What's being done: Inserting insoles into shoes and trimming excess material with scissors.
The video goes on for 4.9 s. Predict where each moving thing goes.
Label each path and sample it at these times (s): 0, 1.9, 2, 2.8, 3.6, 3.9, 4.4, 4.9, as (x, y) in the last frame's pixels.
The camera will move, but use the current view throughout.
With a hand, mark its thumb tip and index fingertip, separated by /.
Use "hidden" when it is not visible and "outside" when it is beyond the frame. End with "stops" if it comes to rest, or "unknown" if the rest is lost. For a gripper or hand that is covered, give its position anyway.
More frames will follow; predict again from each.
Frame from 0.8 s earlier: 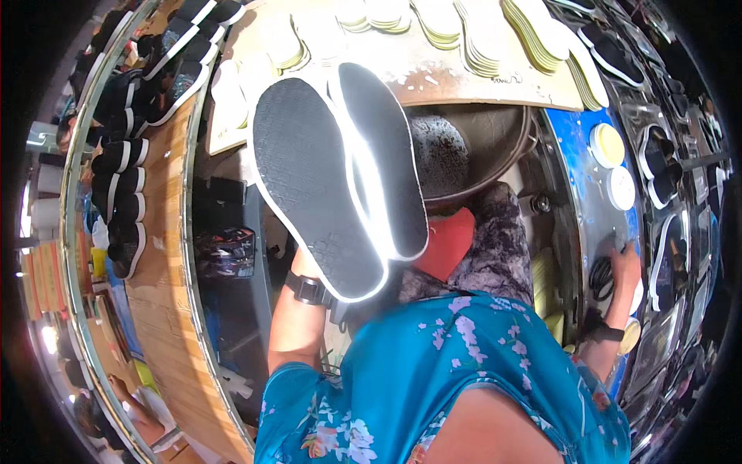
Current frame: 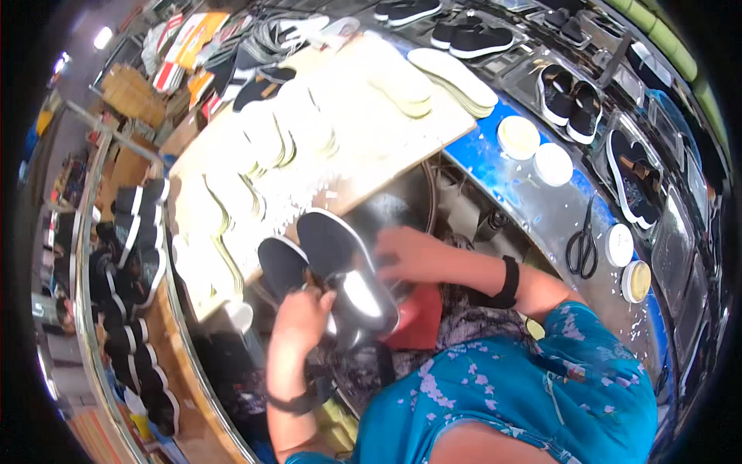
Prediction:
pair of black slip-on shoes: (328, 278) (323, 299) (322, 297) (325, 288) hidden hidden hidden hidden
pair of black slip-on shoes: (473, 38) (473, 38) (473, 38) (473, 38) (473, 38) (421, 21) (421, 4) (322, 273)
left hand: (327, 298)/(317, 293) (327, 349)/(322, 331) (325, 344)/(321, 328) (317, 304)/(301, 281) (237, 299)/(231, 292) (351, 320)/(349, 306) (344, 319)/(343, 309) (285, 299)/(290, 294)
right hand: (385, 284)/(375, 253) (397, 335)/(381, 329) (395, 327)/(376, 323) (386, 290)/(372, 283) (451, 111)/(444, 103) (426, 12)/outside outside/(435, 5) (347, 343)/(350, 329)

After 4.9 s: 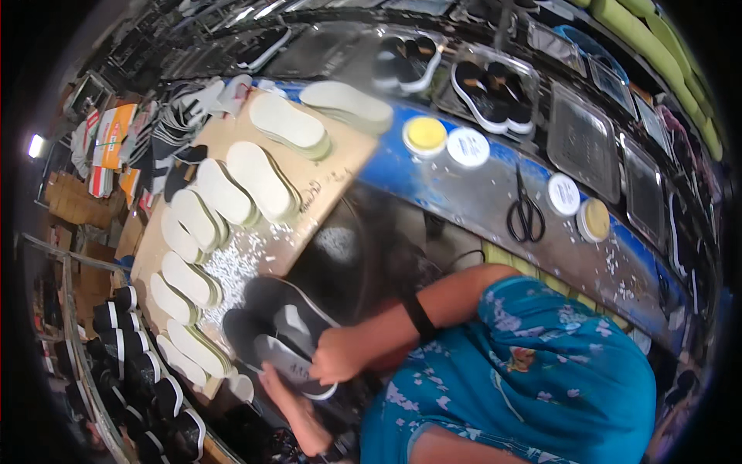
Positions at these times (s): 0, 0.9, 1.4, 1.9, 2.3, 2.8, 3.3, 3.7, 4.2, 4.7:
pair of black slip-on shoes: (282, 336) (272, 375) (299, 403) (306, 388) (293, 385) (269, 390) (281, 396) (261, 425) outside hidden
black-handled scissors: (524, 209) (496, 216) (347, 334) (373, 328) (368, 332) (341, 354) (335, 377) (322, 355) (328, 326) (354, 125)
left hand: (267, 364)/(271, 357) (284, 392)/(285, 382) (296, 426)/(285, 408) (301, 416)/(292, 400) (293, 406)/(291, 397) (282, 402)/(283, 392) (286, 406)/(288, 400) outside outside (287, 400)/(283, 394)
right hand: (330, 386)/(328, 373) (488, 229)/(477, 194) (349, 346)/(319, 317) (381, 341)/(354, 317) (380, 339)/(358, 325) (359, 354)/(336, 346) (355, 374)/(326, 371) (344, 373)/(317, 364) (329, 349)/(323, 336) (353, 135)/(346, 115)

